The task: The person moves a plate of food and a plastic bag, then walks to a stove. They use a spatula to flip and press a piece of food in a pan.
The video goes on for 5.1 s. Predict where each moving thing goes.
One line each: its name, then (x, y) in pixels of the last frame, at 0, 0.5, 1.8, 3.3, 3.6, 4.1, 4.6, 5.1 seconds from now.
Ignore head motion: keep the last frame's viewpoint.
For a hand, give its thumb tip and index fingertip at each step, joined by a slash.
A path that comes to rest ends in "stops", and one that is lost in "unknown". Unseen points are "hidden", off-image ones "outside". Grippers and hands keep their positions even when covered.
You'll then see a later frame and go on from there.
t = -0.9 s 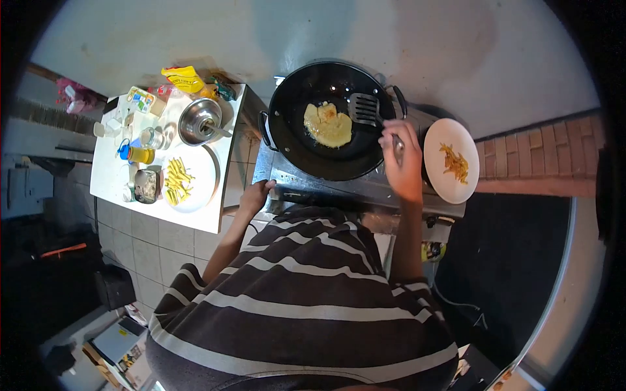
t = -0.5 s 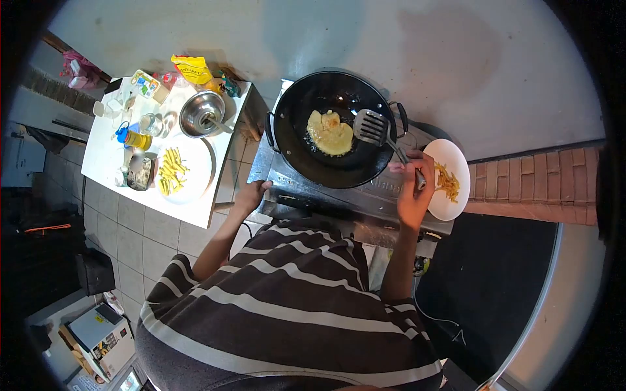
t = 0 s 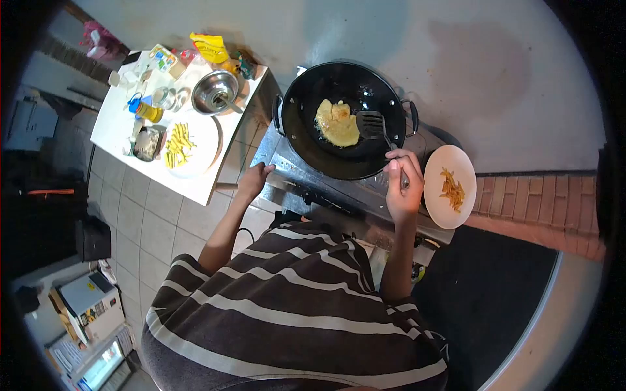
slotted metal spatula: (385, 138) (402, 153) (381, 136) (388, 133) (385, 130) (385, 123) (396, 130) (378, 123)
left hand: (273, 163)/(265, 167) (283, 173)/(268, 164) (288, 195)/(272, 167) stops
right hand: (393, 158)/(393, 163) (409, 165)/(408, 170) (384, 141)/(385, 147) (395, 137)/(393, 141) (394, 134)/(393, 142) (392, 125)/(391, 132) (401, 135)/(399, 140) (389, 131)/(387, 141)

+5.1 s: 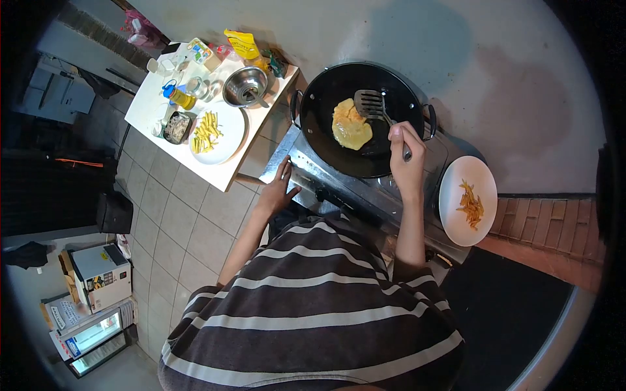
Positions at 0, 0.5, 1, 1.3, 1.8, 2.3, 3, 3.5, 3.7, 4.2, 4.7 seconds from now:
slotted metal spatula: (385, 116) (384, 115) (390, 115) (393, 121) (395, 116) (400, 133) (402, 144) (394, 144) (381, 144) (390, 139) (397, 140)
right hand: (395, 125)/(395, 136) (393, 122)/(393, 132) (396, 121)/(397, 129) (398, 128)/(399, 135) (395, 124)/(398, 129) (400, 134)/(407, 138) (406, 132)/(414, 137) (396, 152)/(399, 151) (386, 161)/(389, 159) (390, 155)/(393, 154) (398, 149)/(401, 147)

